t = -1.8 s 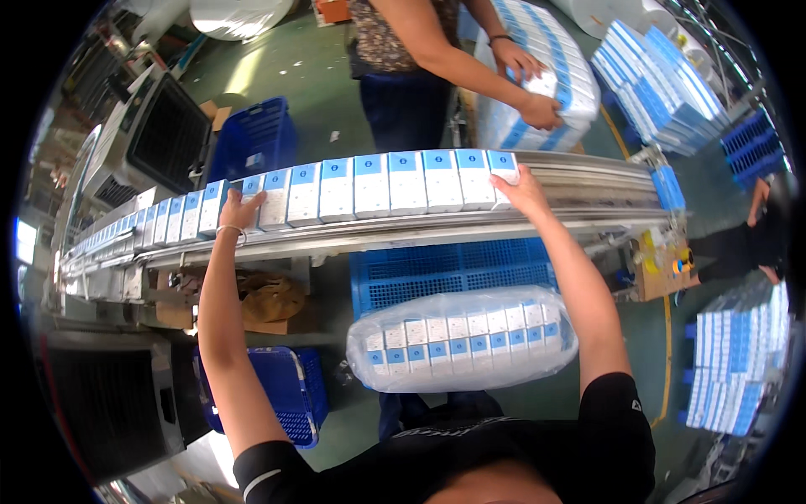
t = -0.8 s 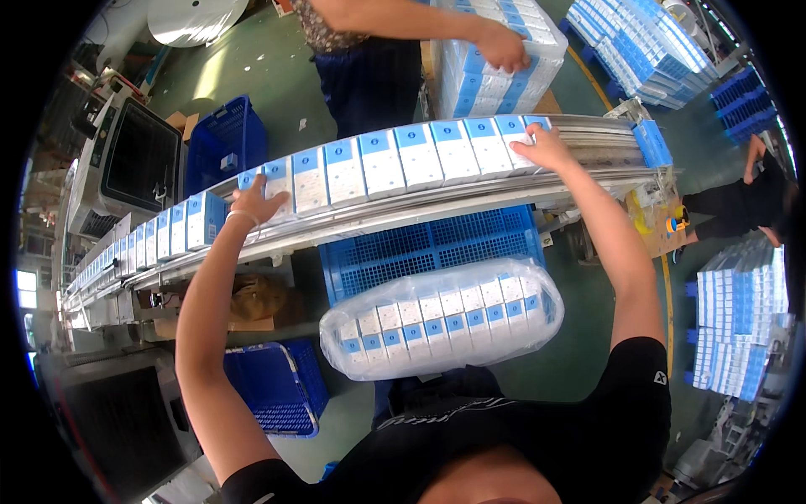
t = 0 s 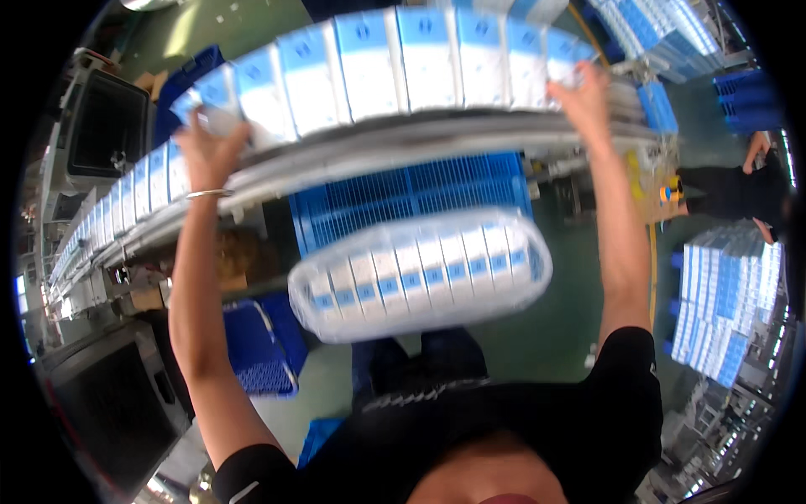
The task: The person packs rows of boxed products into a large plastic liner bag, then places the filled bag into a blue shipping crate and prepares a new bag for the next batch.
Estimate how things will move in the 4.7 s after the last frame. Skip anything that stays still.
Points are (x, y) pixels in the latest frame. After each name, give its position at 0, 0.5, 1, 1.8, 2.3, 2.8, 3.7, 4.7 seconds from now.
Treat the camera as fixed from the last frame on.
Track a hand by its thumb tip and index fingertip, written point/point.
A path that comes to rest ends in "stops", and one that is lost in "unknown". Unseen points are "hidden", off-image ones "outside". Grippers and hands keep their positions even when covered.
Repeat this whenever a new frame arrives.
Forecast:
row of blue and white boxes: (384, 68) (445, 293) (439, 299) (424, 301) (411, 297) (429, 291) stops
row of blue and white boxes: (120, 204) (120, 204) (120, 204) (120, 204) (120, 204) (120, 204) (281, 123) (341, 101)
left hand: (240, 129)/(202, 106) (368, 316)/(342, 293) (343, 317)/(328, 307) (517, 296)/(525, 274) (300, 294)/(292, 301) (325, 234)/(318, 214) (335, 151)/(307, 107) (233, 144)/(201, 129)
right hand: (549, 85)/(573, 66) (518, 286)/(535, 266) (541, 282)/(551, 263) (562, 263)/(569, 254) (321, 305)/(320, 282) (336, 303)/(325, 274) (430, 102)/(476, 67) (471, 97)/(505, 67)

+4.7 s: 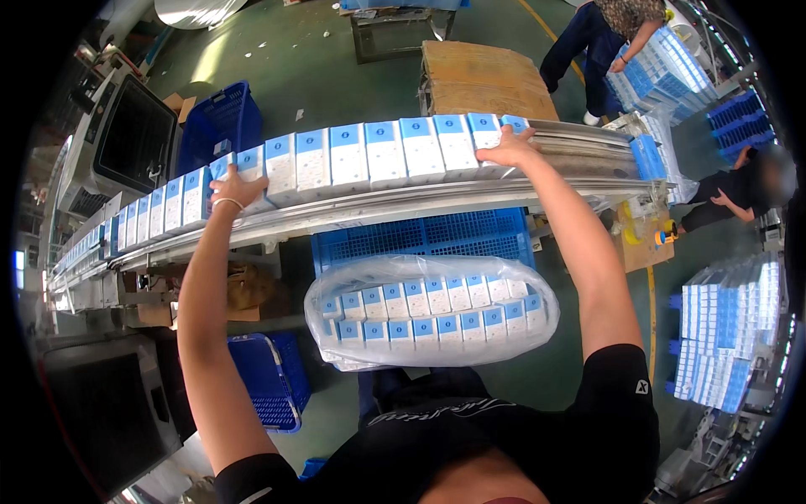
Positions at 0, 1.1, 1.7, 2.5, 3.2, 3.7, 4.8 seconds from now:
large clear plastic liner bag: (432, 312) (432, 312) (438, 305) (452, 303) (425, 303) (423, 301) (426, 317)
row of blue and white boxes: (366, 154) (431, 308) (440, 304) (413, 302) (432, 295) stops
left hand: (264, 182)/(232, 164) (355, 317)/(335, 296) (322, 276)/(314, 275) (522, 303)/(523, 278) (310, 283)/(304, 283) (305, 266)/(276, 265) (298, 359)/(272, 346)
right hand: (480, 156)/(509, 127) (508, 298)/(518, 275) (528, 251)/(533, 270) (548, 283)/(557, 266) (333, 318)/(320, 298) (335, 330)/(323, 305) (538, 267)/(540, 252)

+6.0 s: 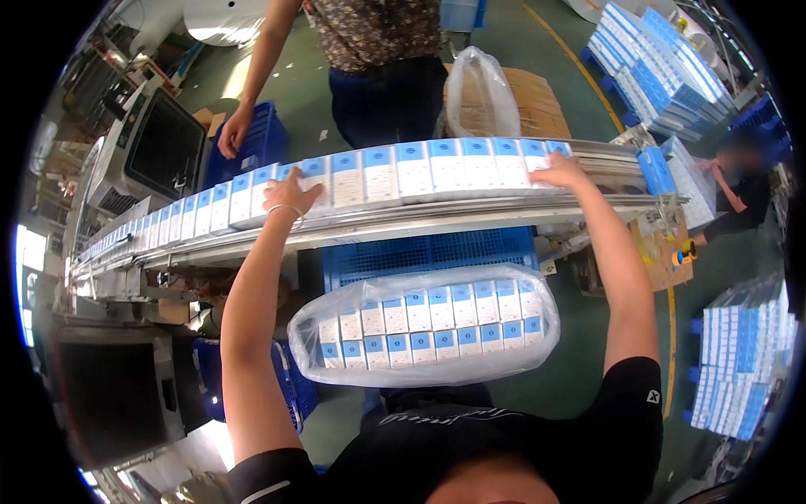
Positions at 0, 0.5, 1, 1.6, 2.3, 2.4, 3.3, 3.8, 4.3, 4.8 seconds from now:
large clear plastic liner bag: (424, 325) (424, 325) (424, 325) (424, 325) (456, 343) (452, 343) (413, 333) (430, 332) stops
row of blue and white boxes: (426, 169) (454, 167) (515, 192) (433, 365) (442, 356) (433, 356) (430, 344) (434, 348) (440, 354) (444, 353)
left hand: (321, 190)/(299, 174) (360, 186)/(327, 162) (381, 201)/(339, 165) (328, 360)/(309, 347) (534, 366)/(541, 343) (533, 363)/(539, 340) (299, 336)/(295, 332) (382, 349)/(386, 336) (364, 334)/(364, 321) (392, 337)/(390, 321)
right hand: (530, 177)/(556, 156) (546, 173)/(562, 157) (637, 214)/(654, 198) (528, 358)/(541, 332) (562, 336)/(564, 332) (565, 333)/(569, 329) (332, 367)/(336, 341) (438, 343)/(434, 324) (513, 309)/(523, 312) (515, 309)/(521, 305)

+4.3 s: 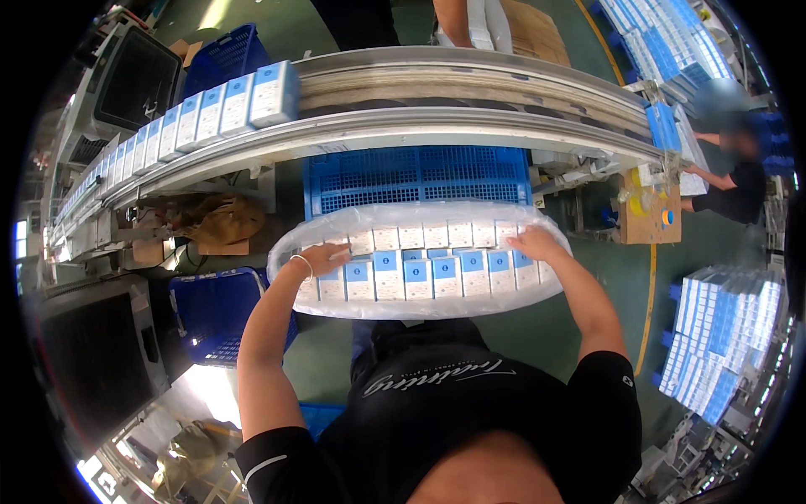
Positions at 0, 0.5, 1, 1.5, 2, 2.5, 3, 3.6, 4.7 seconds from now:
row of blue and white boxes: (154, 142) (154, 142) (154, 142) (154, 142) (294, 98) (321, 97) (389, 86) (392, 65) (438, 229)
left hand: (349, 253)/(349, 239) (380, 257)/(377, 239) (323, 244)/(321, 214) (308, 196)/(306, 190) (216, 101)/(197, 97) (210, 125)/(181, 127) (276, 106)/(245, 87) (279, 96)/(247, 79) (297, 210)/(297, 232)
right hand: (510, 236)/(519, 241) (511, 237)/(516, 234) (489, 225)/(488, 213) (453, 199)/(454, 187) (406, 88)/(440, 58) (458, 77)/(471, 60) (502, 91)/(533, 70) (528, 81)/(547, 65) (534, 187)/(540, 214)

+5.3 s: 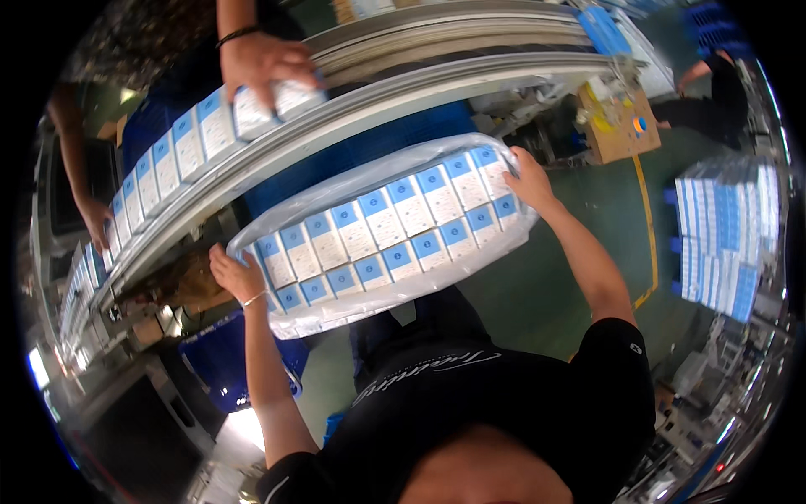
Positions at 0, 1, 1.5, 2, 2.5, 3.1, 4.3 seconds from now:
large clear plastic liner bag: (384, 236) (396, 239) (381, 233) (353, 260) (368, 249) (377, 257) (388, 251)
row of blue and white boxes: (409, 256) (409, 256) (409, 256) (409, 256) (391, 259) (388, 261) (397, 265)
row of blue and white boxes: (390, 214) (390, 214) (370, 214) (379, 216) (373, 213) (370, 219) (382, 220)
left hand: (246, 249)/(219, 241) (305, 287)/(299, 275) (256, 279)/(259, 279) (235, 310)/(230, 308) (232, 326)/(232, 326) (236, 329)/(228, 328) (295, 292)/(282, 279)
right hand: (506, 172)/(511, 155) (538, 202)/(547, 199) (269, 290)/(249, 270) (281, 315)/(261, 277) (526, 193)/(537, 181) (539, 171)/(540, 178) (466, 208)/(455, 180)

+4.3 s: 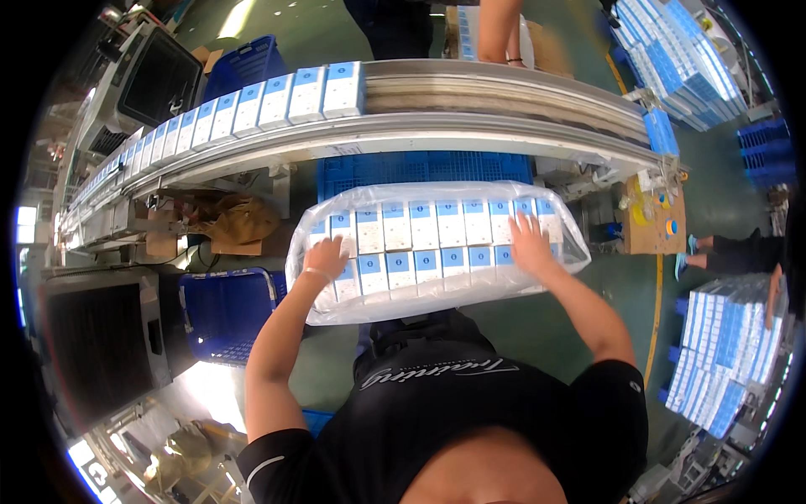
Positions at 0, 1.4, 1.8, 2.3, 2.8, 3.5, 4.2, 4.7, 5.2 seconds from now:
large clear plastic liner bag: (437, 253) (437, 253) (437, 253) (437, 253) (437, 253) (437, 253) (452, 260) (434, 258) (428, 255)
row of blue and white boxes: (217, 118) (311, 95) (386, 86) (413, 82) (432, 82) (452, 282) (452, 269) (438, 272) (429, 276)
left hand: (345, 257)/(338, 241) (226, 121)/(196, 121) (277, 107)/(259, 86) (319, 103)/(292, 80) (291, 114)/(257, 86) (310, 288)/(290, 257) (336, 256)/(323, 215) (370, 279)/(369, 246) (301, 214)/(293, 206)
right hand: (517, 247)/(517, 221) (432, 84)/(465, 61) (500, 94)/(519, 77) (512, 96)/(530, 82) (570, 110)/(593, 95) (570, 273)/(583, 249) (579, 274)/(585, 251) (530, 242)/(532, 226) (312, 251)/(312, 235)

